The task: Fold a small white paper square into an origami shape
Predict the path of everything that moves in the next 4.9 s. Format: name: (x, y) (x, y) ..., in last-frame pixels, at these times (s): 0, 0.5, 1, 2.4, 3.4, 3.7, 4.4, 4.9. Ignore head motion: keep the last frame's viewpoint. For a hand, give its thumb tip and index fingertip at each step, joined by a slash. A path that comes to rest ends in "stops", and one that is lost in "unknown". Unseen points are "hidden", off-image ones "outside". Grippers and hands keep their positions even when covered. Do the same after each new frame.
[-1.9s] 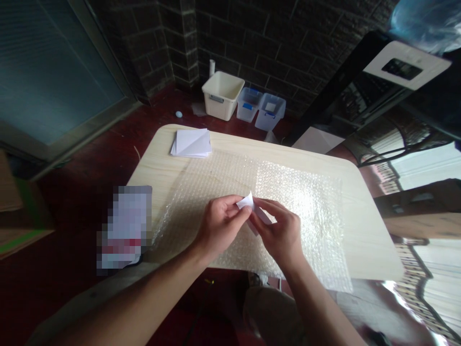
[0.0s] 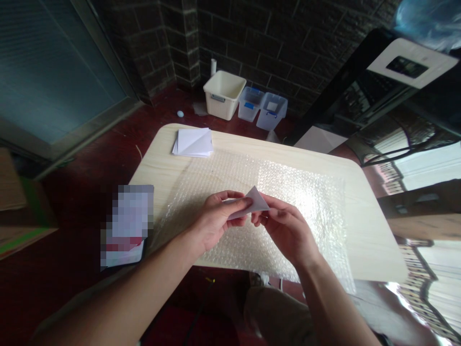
small white origami paper: (252, 203) (249, 203) (251, 206) (244, 204) (246, 204) (244, 206) (243, 204) (246, 196)
left hand: (254, 199)/(245, 199) (259, 206)/(247, 201) (260, 209)/(249, 203) (252, 210)/(252, 199) (244, 206)/(245, 211) (235, 199)/(235, 196) (236, 207)/(235, 213) (241, 195)/(239, 200)
right hand: (270, 208)/(255, 195) (252, 212)/(252, 214) (253, 212)/(254, 209) (251, 214)/(252, 206) (249, 216)/(248, 216) (247, 216)/(250, 215) (249, 213)/(249, 214) (252, 208)/(256, 205)

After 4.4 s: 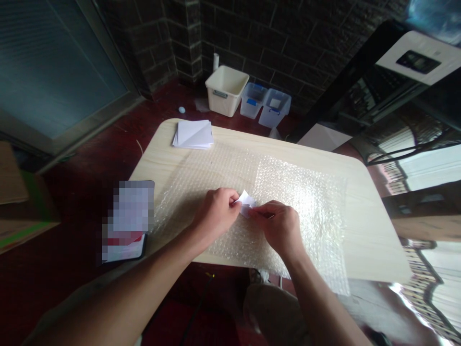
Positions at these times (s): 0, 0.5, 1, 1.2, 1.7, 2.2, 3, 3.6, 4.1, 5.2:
small white origami paper: (245, 201) (248, 193) (252, 196) (249, 192) (247, 192) (246, 191) (254, 192) (263, 201) (261, 210) (265, 237)
left hand: (238, 204)/(237, 210) (243, 192)/(241, 197) (243, 189)/(240, 190) (253, 193)/(246, 193) (257, 194)/(257, 201) (256, 194)/(256, 202) (247, 191)/(248, 205) (260, 204)/(253, 208) (259, 201)/(255, 205) (270, 224)/(263, 225)
right hand: (251, 211)/(250, 212) (254, 205)/(258, 202) (257, 201)/(256, 212) (256, 200)/(256, 212) (265, 199)/(263, 211) (265, 199)/(263, 212) (266, 195)/(263, 205) (274, 191)/(274, 207) (267, 196)/(265, 208) (275, 223)/(270, 217)

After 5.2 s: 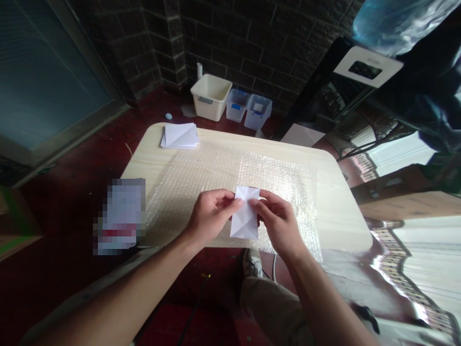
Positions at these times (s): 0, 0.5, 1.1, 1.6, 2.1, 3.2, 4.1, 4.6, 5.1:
small white origami paper: (245, 213) (249, 233) (234, 202) (243, 201) (236, 196) (235, 202) (236, 195) stops
left hand: (247, 202)/(244, 205) (250, 218)/(251, 212) (239, 186)/(238, 194) (244, 202)/(244, 188) (235, 183)/(233, 198) (237, 183)/(236, 190) (230, 182)/(235, 189) (235, 187)/(232, 191) (233, 186)/(235, 192)
right hand: (252, 201)/(249, 198) (254, 209)/(251, 208) (238, 180)/(239, 191) (248, 179)/(248, 198) (239, 187)/(238, 184) (236, 190)/(236, 193) (238, 188)/(238, 198) (239, 189)/(242, 194) (242, 188)/(241, 195)

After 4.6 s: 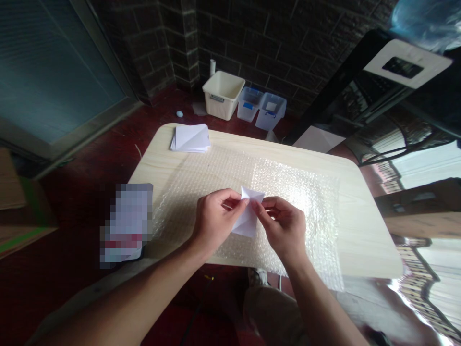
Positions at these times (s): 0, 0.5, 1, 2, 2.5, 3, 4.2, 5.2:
small white origami paper: (248, 212) (249, 213) (251, 207) (254, 219) (250, 213) (252, 207) (254, 207) (240, 202)
left hand: (248, 201)/(245, 205) (247, 201)/(248, 207) (245, 203)/(249, 211) (248, 207)/(249, 216) (244, 201)/(245, 208) (247, 204)/(249, 212) (257, 206)/(247, 196) (253, 202)/(247, 202)
right hand: (254, 204)/(256, 209) (257, 203)/(256, 212) (256, 205)/(252, 208) (257, 203)/(258, 215) (255, 205)/(255, 209) (254, 206)/(251, 213) (256, 211)/(258, 216) (252, 213)/(253, 212)

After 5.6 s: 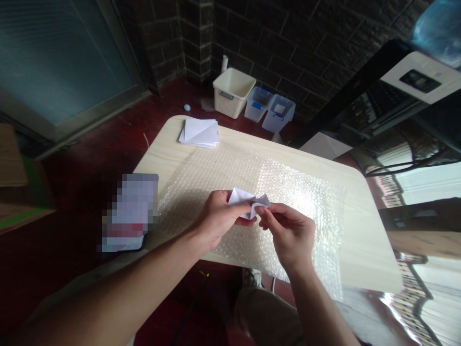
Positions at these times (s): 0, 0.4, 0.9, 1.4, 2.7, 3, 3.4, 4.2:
small white origami paper: (248, 202) (246, 205) (249, 206) (246, 202) (251, 206) (251, 206) (252, 205) (253, 219)
left hand: (263, 205)/(260, 203) (262, 206)/(258, 206) (257, 204)/(254, 209) (247, 207)/(245, 214) (255, 201)/(251, 209) stops
right hand: (258, 211)/(260, 207) (259, 211)/(254, 206) (259, 211)/(255, 214) (249, 216)/(248, 215) (249, 213)/(251, 209) (250, 211)/(249, 215) (252, 209)/(250, 210) (258, 209)/(262, 216)

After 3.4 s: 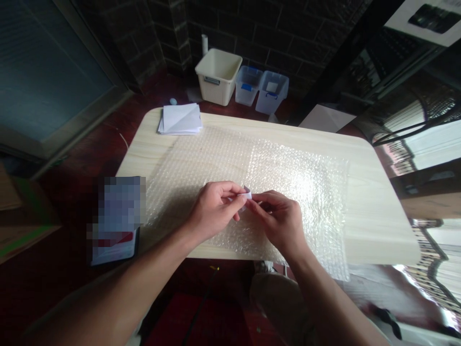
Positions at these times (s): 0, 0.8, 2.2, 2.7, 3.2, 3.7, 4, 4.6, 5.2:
small white origami paper: (247, 194) (248, 209) (262, 197) (259, 192) (263, 193) (252, 208) (249, 198) (244, 204) (245, 193)
left hand: (250, 197)/(249, 198) (250, 193)/(248, 200) (256, 198)/(265, 209) (256, 201)/(265, 192) (264, 203)/(254, 190) (261, 200)/(253, 204) (253, 189)/(248, 195) (255, 197)/(240, 191) (241, 183)/(252, 189)
right hand: (247, 199)/(246, 200) (251, 198)/(259, 205) (254, 196)/(254, 189) (253, 195)/(252, 193) (260, 189)/(254, 196) (249, 200)/(249, 188) (261, 193)/(259, 200) (252, 202)/(249, 191) (250, 204)/(247, 190)

